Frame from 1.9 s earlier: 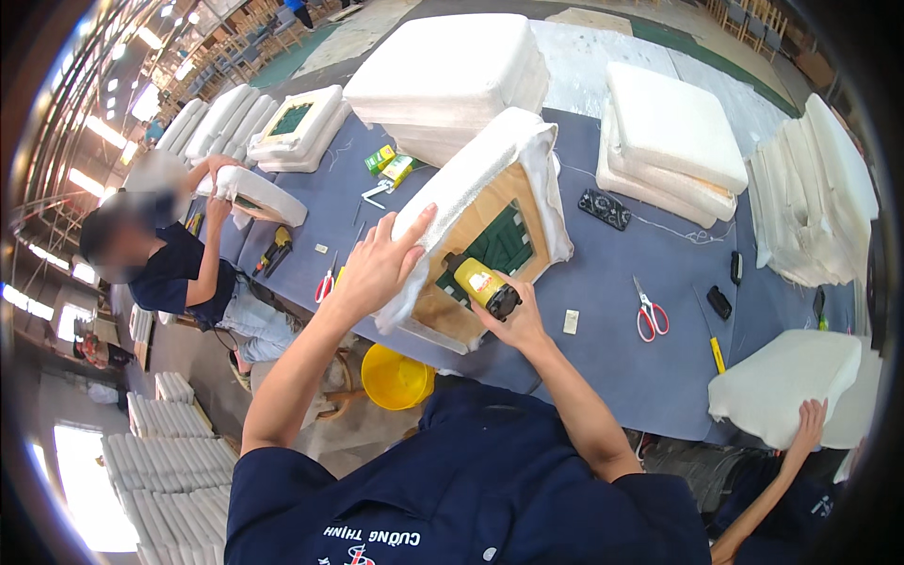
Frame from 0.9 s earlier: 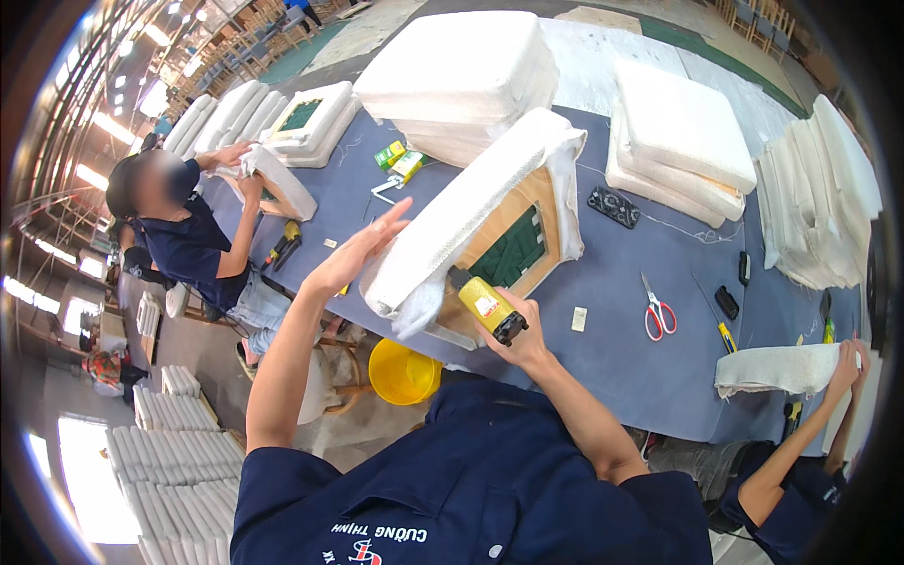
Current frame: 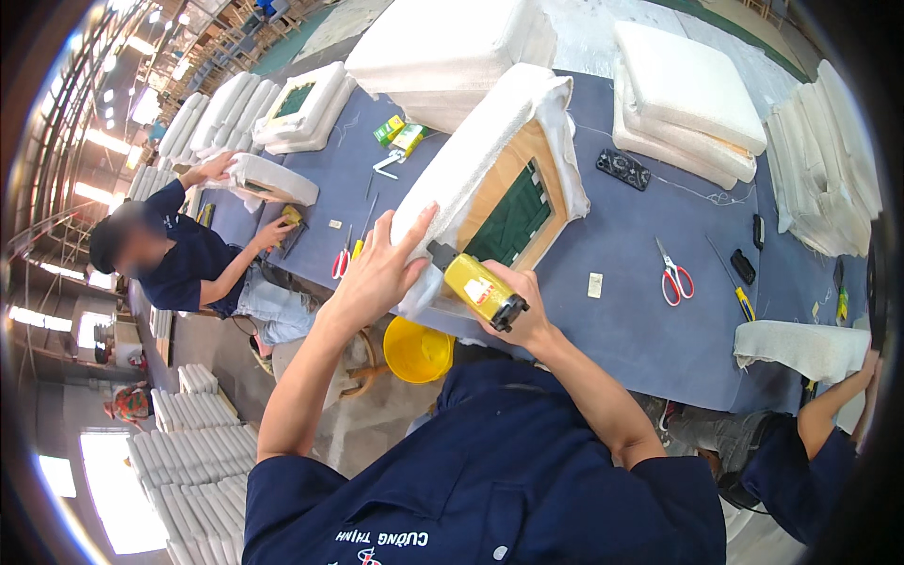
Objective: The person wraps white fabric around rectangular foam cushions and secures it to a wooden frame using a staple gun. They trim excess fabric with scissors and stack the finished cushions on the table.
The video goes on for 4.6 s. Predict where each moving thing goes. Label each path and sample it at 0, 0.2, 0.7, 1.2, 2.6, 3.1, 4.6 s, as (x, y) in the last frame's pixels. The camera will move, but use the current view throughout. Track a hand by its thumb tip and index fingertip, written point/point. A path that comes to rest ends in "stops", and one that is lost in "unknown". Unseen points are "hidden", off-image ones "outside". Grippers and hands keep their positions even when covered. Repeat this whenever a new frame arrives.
white upholstered seat cushion with wooden frame: (492, 184) (488, 189) (478, 190) (485, 185) (552, 246) (521, 256) outside
yellow and black staple gun: (477, 287) (478, 291) (476, 287) (455, 306) (640, 354) stops
left hand: (417, 266)/(429, 207) (419, 261)/(406, 192) (392, 279)/(407, 232) (390, 281)/(407, 234) (512, 383)/(473, 320) (435, 355)/(453, 316) (564, 11)/outside
right hand: (466, 301)/(475, 276) (471, 314)/(475, 283) (476, 306)/(485, 273) (451, 325)/(457, 293) (539, 324)/(524, 268) (625, 255)/(602, 268) (744, 40)/(753, 34)

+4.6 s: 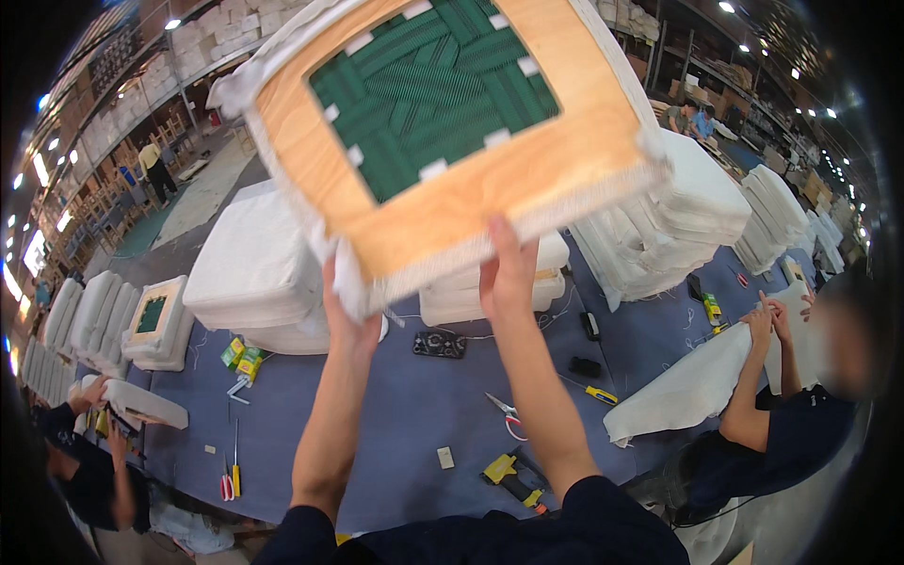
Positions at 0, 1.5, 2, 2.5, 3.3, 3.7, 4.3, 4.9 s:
white upholstered seat cushion with wooden frame: (445, 120) (487, 216) (489, 221) (492, 221) (493, 215) (483, 222) (480, 211) (468, 211)
left hand: (330, 260)/(344, 233) (427, 276)/(410, 263) (426, 277)/(417, 265) (423, 267)/(418, 257) (413, 260)/(426, 260) (400, 276)/(409, 273) (385, 260)/(384, 252) (409, 253)/(395, 234)
right hand: (494, 219)/(514, 189) (574, 246)/(572, 257) (584, 263)/(579, 268) (586, 268)/(586, 271) (583, 267)/(572, 271) (575, 263)/(566, 262) (576, 248)/(566, 247) (558, 236)/(557, 230)

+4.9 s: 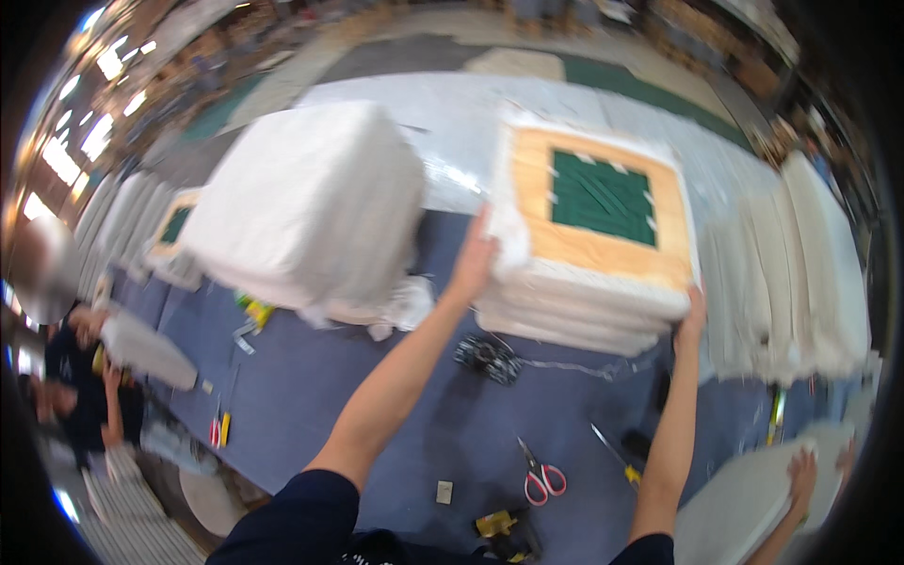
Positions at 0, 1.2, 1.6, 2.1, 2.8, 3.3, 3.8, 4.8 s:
white upholstered seat cushion with wooden frame: (596, 209) (616, 262) stops
wooden-framed seat cushion with loose white fabric: (280, 191) (285, 339) (317, 453) (302, 483) (301, 488) (285, 532) (294, 516) (298, 516)
red and white handled scissors: (540, 476) (540, 476) (540, 476) (575, 462) outside outside outside (365, 552)
left hand: (494, 242)/(482, 206) (103, 379)/(111, 361) (304, 495)/(293, 470) outside (332, 549)/(345, 553) outside (327, 556)/(321, 552) (332, 558)/(322, 550)
right hand: (691, 286)/(690, 271) (458, 480)/(455, 446) (510, 530)/(517, 517) (568, 475)/(587, 471) outside outside outside (345, 554)/(348, 553)

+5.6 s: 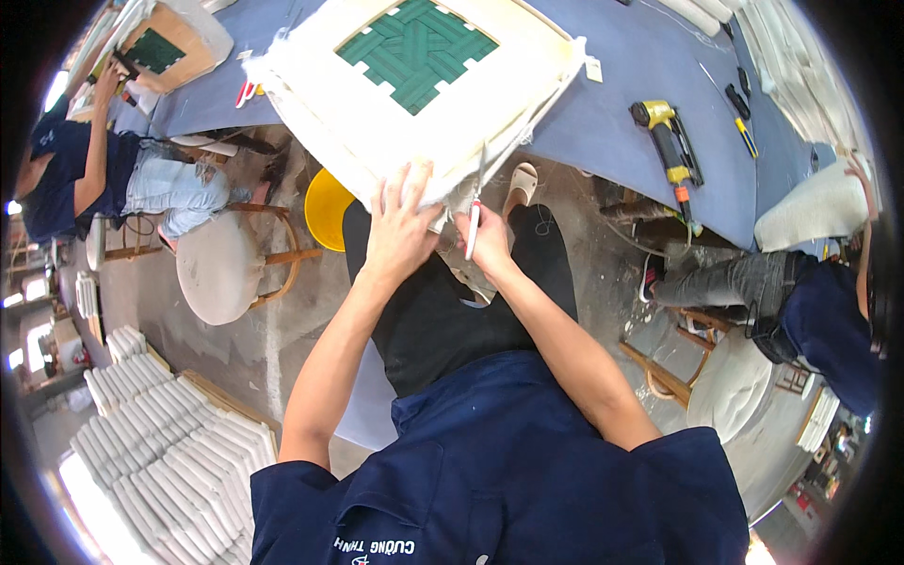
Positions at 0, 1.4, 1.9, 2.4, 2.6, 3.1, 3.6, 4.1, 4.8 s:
red and white handled scissors: (475, 212) (474, 265) (461, 263) (466, 269) (463, 267) (460, 259) (465, 265) (461, 254) (461, 264)
left hand: (431, 230)/(442, 212) (421, 243)/(439, 232) (423, 248)/(434, 238) (424, 246)/(438, 233) (424, 245)/(438, 233) (426, 245)/(438, 231) (426, 243)/(439, 232) (426, 245)/(437, 234) (437, 201)/(436, 192)
right hand: (455, 216)/(459, 224) (492, 234)/(473, 289) (482, 229)/(454, 277) (486, 240)/(458, 287) (482, 237)/(455, 285) (462, 235)/(454, 274) (457, 257)/(462, 282) (447, 249)/(458, 267) (443, 255)/(454, 274)

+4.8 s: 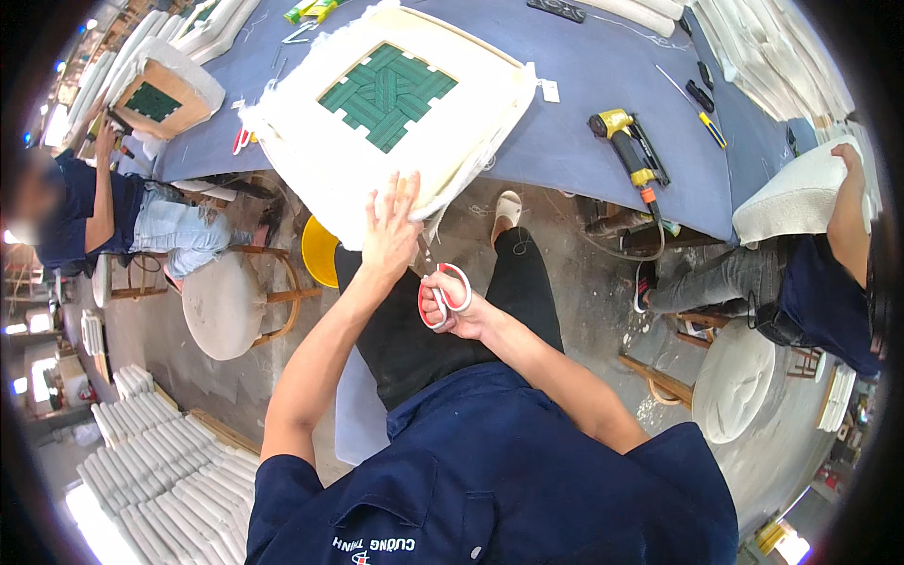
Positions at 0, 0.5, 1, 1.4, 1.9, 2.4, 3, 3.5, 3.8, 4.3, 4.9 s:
wooden-framed seat cushion with loose white fabric: (388, 109) (389, 107) (388, 108) (381, 109) (383, 116) (407, 175) (371, 128) (395, 121) stops
red and white handled scissors: (439, 285) (428, 275) (438, 284) (479, 287) (538, 247) (560, 191) (595, 84) (484, 199) (482, 171) (478, 170) (521, 293)
left hand: (416, 231)/(414, 223) (407, 235)/(407, 226) (408, 234)/(406, 227) (281, 248)/(270, 232) (341, 212)/(352, 217) (310, 218)/(313, 216) (445, 285)/(443, 263) (474, 250)/(469, 218) (483, 260)/(483, 234) (489, 253)/(487, 247) (488, 256)/(486, 250)
right hand: (422, 278)/(434, 295) (419, 248)/(420, 282) (430, 267)/(436, 302) (467, 279)/(473, 307) (531, 236)/(518, 251) (569, 216)/(541, 206) (558, 78)/(556, 88) (494, 206)/(492, 177) (484, 189)/(493, 168) (477, 188)/(492, 164) (505, 284)/(513, 309)

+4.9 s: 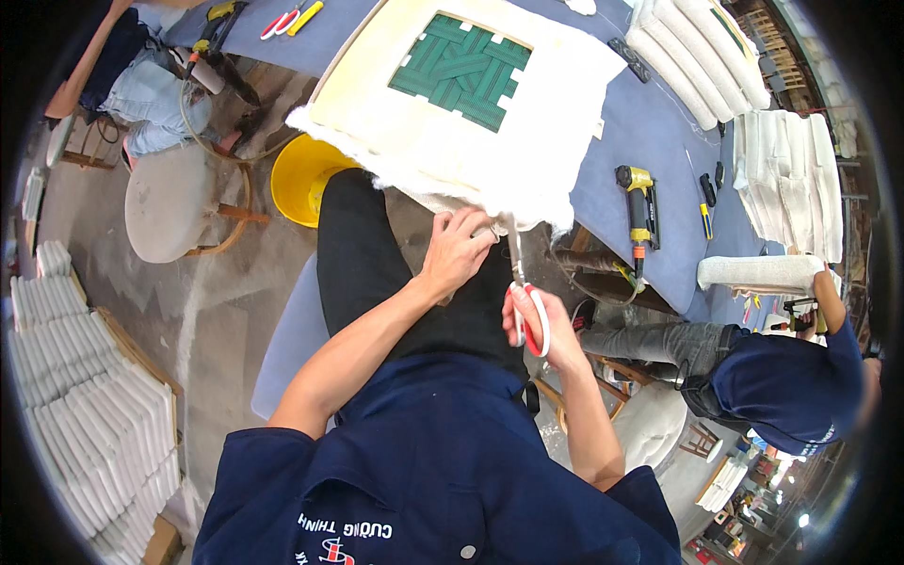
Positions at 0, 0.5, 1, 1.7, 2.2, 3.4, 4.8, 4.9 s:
red and white handled scissors: (524, 297) (511, 281) (509, 278) (504, 272) (497, 267) (486, 280) (611, 179) (607, 161)
left hand: (488, 247)/(490, 241) (487, 248)/(488, 241) (486, 249)/(490, 242) (485, 249)/(488, 242) (484, 251)/(486, 242) (481, 223)/(473, 215) (309, 154)/(290, 121) (387, 150)/(378, 112)
right hand: (514, 283)/(508, 309) (517, 257)/(502, 299) (521, 255)/(498, 290) (517, 249)/(494, 283) (511, 245)/(488, 276) (480, 260)/(482, 287) (612, 203)/(625, 197) (594, 193)/(600, 195)

